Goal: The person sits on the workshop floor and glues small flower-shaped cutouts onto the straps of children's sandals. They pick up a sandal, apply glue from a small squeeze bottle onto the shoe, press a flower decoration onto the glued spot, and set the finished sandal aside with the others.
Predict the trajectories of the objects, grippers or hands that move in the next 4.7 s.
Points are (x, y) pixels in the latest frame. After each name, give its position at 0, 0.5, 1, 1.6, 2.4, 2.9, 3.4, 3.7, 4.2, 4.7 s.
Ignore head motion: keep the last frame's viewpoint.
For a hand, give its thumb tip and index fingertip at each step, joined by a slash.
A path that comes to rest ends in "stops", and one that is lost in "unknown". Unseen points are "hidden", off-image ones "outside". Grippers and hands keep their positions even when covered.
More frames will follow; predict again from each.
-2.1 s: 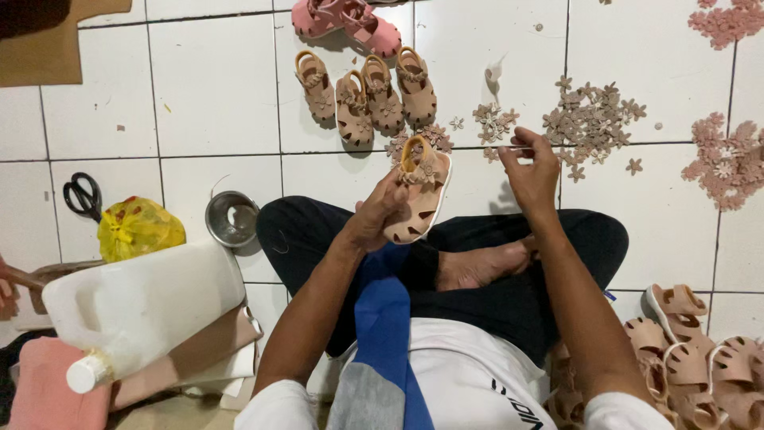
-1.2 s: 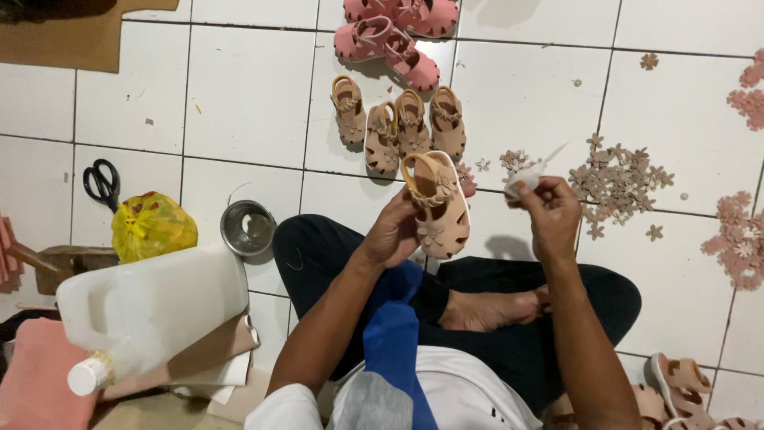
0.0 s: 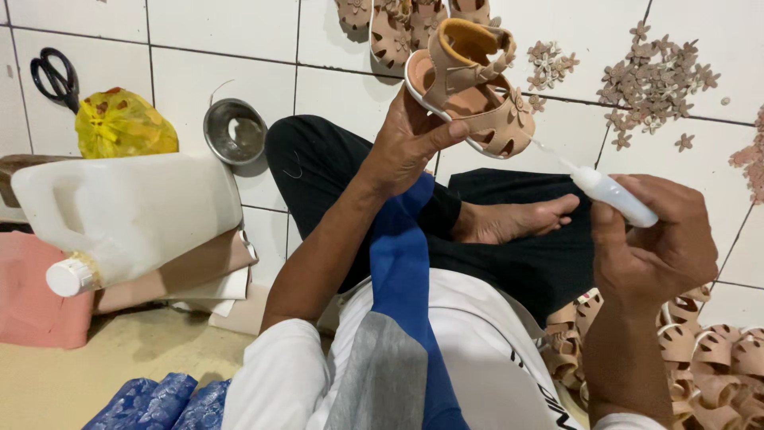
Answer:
tan child's sandal: (473, 91) (470, 90) (471, 92) (471, 93) (469, 97) (468, 98) (468, 97) (466, 99) (462, 99) (391, 76)
small white glue squeeze bottle: (611, 196) (591, 185) (583, 183) (589, 182) (579, 177) (577, 182) (586, 175) (580, 177) (580, 176) (572, 68)
left hand: (462, 128)/(455, 67) (462, 129)/(453, 69) (462, 131)/(452, 71) (459, 128)/(453, 74) (460, 131)/(454, 76) (459, 131)/(452, 75) (463, 127)/(456, 76) (461, 132)/(452, 77) (456, 129)/(446, 73) (392, 107)/(382, 54)
right hand: (605, 195)/(625, 184) (588, 187)/(611, 174) (581, 185)/(605, 170) (589, 185)/(611, 171) (579, 181)/(596, 172) (576, 182)/(595, 175) (577, 180)/(596, 169) (568, 182)/(587, 171) (567, 184)/(588, 168) (543, 82)/(555, 78)

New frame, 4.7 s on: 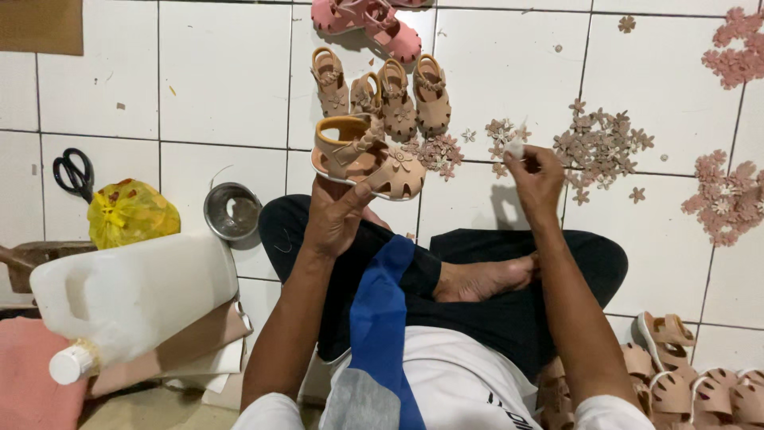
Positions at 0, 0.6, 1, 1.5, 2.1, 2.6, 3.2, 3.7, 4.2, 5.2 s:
tan child's sandal: (365, 161) (363, 168) (364, 178) (385, 174) (396, 178) (397, 180) (408, 183) (432, 177) (448, 187) (457, 187)
small white glue squeeze bottle: (516, 148) (479, 148) stops
small tan flower cutout: hidden hidden hidden (458, 195) (431, 202) (430, 205) (435, 209) (426, 209) (432, 212) (444, 219)
left hand: (367, 187)/(358, 143) (363, 193)/(352, 153) (365, 200)/(353, 160) (386, 199)/(372, 158) (404, 211)/(387, 159) (404, 213)/(385, 162) (405, 210)/(398, 161) (401, 166)/(431, 159) (420, 177)/(432, 149) (433, 167)/(445, 141)
right hand: (503, 151)/(513, 147) (473, 163)/(485, 159) (443, 163)/(457, 165) (465, 199)/(466, 188) (440, 206)/(443, 205) (438, 203)/(441, 206) (461, 204)/(468, 207) (442, 204)/(443, 180) (428, 229)/(444, 217) (480, 217)/(464, 193)

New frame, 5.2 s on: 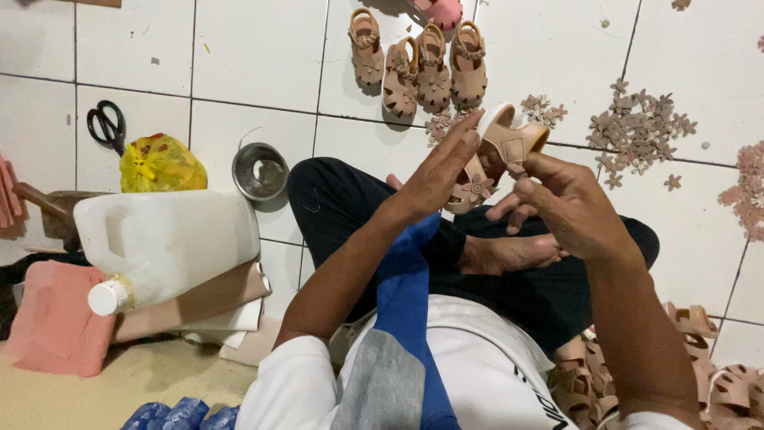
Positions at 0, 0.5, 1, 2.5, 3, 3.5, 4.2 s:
tan child's sandal: (492, 155) (466, 148) (475, 144) (493, 143) (433, 152) (440, 136) (454, 141)
small white glue squeeze bottle: (510, 123) (510, 123) (510, 123) (510, 123) (510, 123) (514, 124) (565, 183)
small tan flower cutout: (475, 188) (451, 175) (474, 182) hidden (426, 175) (439, 162) (444, 165)
left hand: (469, 134)/(480, 111) (434, 132)/(459, 128) (452, 138)/(448, 103) (471, 134)/(468, 109) (406, 132)/(446, 135) (403, 118)/(447, 116) (425, 123)/(464, 119)
right hand: (515, 184)/(498, 162) (549, 218)/(556, 203) (493, 187)/(494, 183) (480, 182)/(480, 164) (482, 190)/(487, 183) (496, 119)/(522, 105) (570, 189)/(562, 173)

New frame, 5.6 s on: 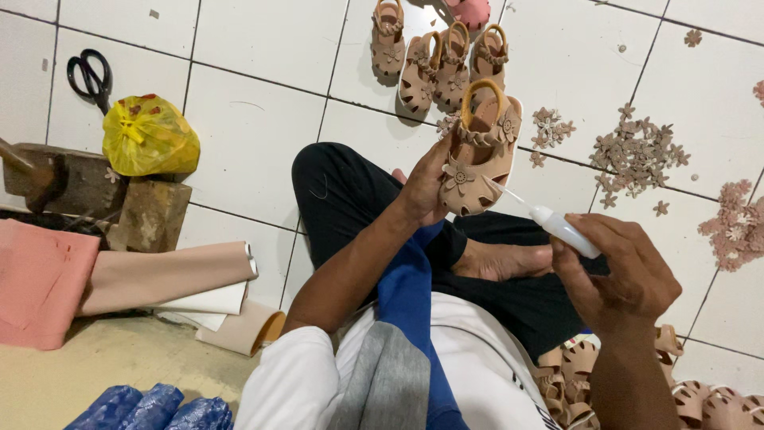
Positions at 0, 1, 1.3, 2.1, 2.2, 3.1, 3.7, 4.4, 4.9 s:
small white glue squeeze bottle: (563, 232) (565, 232) (564, 233) (567, 234) (566, 234) (580, 239) (619, 207) (574, 222) (576, 227)
right hand: (556, 231)/(579, 220) (555, 233)/(576, 220) (555, 237)/(574, 223) (556, 232)/(578, 222) (556, 234)/(579, 223) (568, 236)/(594, 223) (621, 220)/(623, 196) (566, 223)/(585, 212) (568, 225)/(590, 215)

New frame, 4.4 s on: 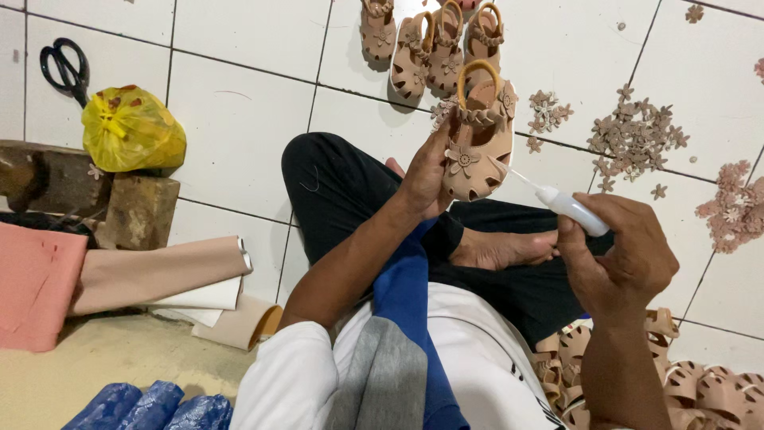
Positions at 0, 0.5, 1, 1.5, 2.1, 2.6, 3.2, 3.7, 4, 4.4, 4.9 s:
tan child's sandal: (480, 135) (481, 137) (480, 139) (478, 141) (465, 137) (421, 137) (423, 138) (433, 139) (457, 143) (503, 157) (523, 173)
small white glue squeeze bottle: (572, 211) (575, 217) (572, 216) (577, 213) (596, 210) (577, 154) (568, 160) (563, 166) stops
small tan flower cutout: (462, 160) (464, 162) (462, 164) (459, 167) (443, 163) (401, 160) (403, 158) (413, 160) (435, 161) (478, 174) (497, 192)
small gray-beige flower cutout: hidden hidden hidden hidden hidden hidden hidden hidden (605, 183) (617, 187) (544, 208)
left hand: (445, 120)/(478, 110) (447, 121)/(480, 116) (446, 123)/(480, 117) (446, 125)/(475, 117) (433, 123)/(467, 117) (397, 120)/(432, 114) (403, 120)/(436, 120) (413, 121)/(446, 121) (440, 123)/(471, 123) (486, 132)/(517, 138) (503, 142)/(535, 157)
right hand: (563, 212)/(583, 200) (566, 214)/(588, 204) (560, 217)/(580, 203) (565, 213)/(583, 207) (579, 224)/(594, 209) (547, 148)/(560, 153) (535, 156)/(555, 150) (586, 176)/(600, 182) (605, 171)/(611, 173) (622, 197)/(620, 186) (562, 217)/(552, 213)

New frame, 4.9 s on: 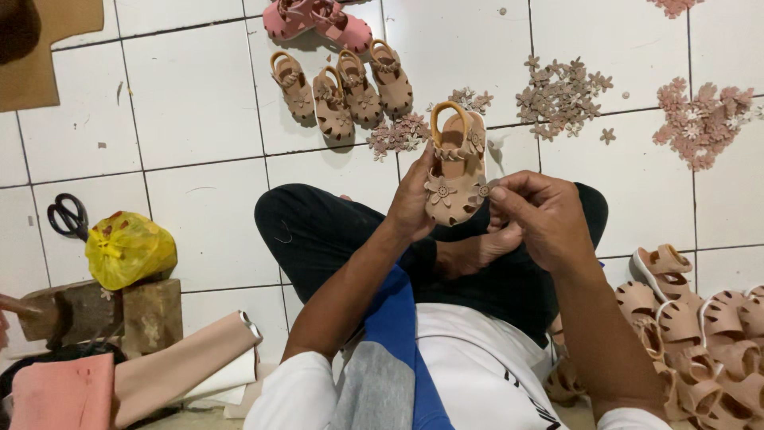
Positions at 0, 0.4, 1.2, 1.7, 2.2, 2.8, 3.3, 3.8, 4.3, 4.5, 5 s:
tan child's sandal: (457, 166) (453, 166) (452, 170) (456, 184) (462, 195) (463, 198) (446, 157) (408, 168) (417, 164) (429, 157) (436, 157)
small white glue squeeze bottle: (495, 145) (495, 145) (495, 145) (495, 145) (495, 145) (495, 145) (495, 145) (495, 145) (500, 142) (518, 155) (518, 199)
small tan flower cutout: (442, 191) (443, 193) (444, 202) (440, 207) (447, 217) (449, 216) (441, 179) (398, 192) (397, 185) (403, 179) (402, 166)
small gray-beige flower cutout: (481, 190) (468, 192) (465, 195) (462, 206) (465, 225) (466, 223) (462, 179) (419, 197) (415, 192) (421, 185) (419, 173)
left hand: (426, 146)/(462, 148) (423, 145)/(458, 149) (421, 151)/(453, 146) (437, 159)/(467, 170) (455, 173)/(474, 185) (459, 178)/(475, 193) (421, 139)/(449, 143) (383, 154)/(414, 155) (389, 150)/(415, 143) (394, 145)/(420, 141) (382, 135)/(440, 143)
right hand: (499, 192)/(491, 192) (483, 193)/(481, 195) (471, 196)/(479, 200) (476, 207)/(468, 180) (468, 228)/(467, 222) (467, 228)/(467, 220) (480, 189)/(477, 160) (486, 190)/(496, 187) (483, 137)/(503, 134) (514, 159)/(521, 149) (525, 206)/(538, 186)

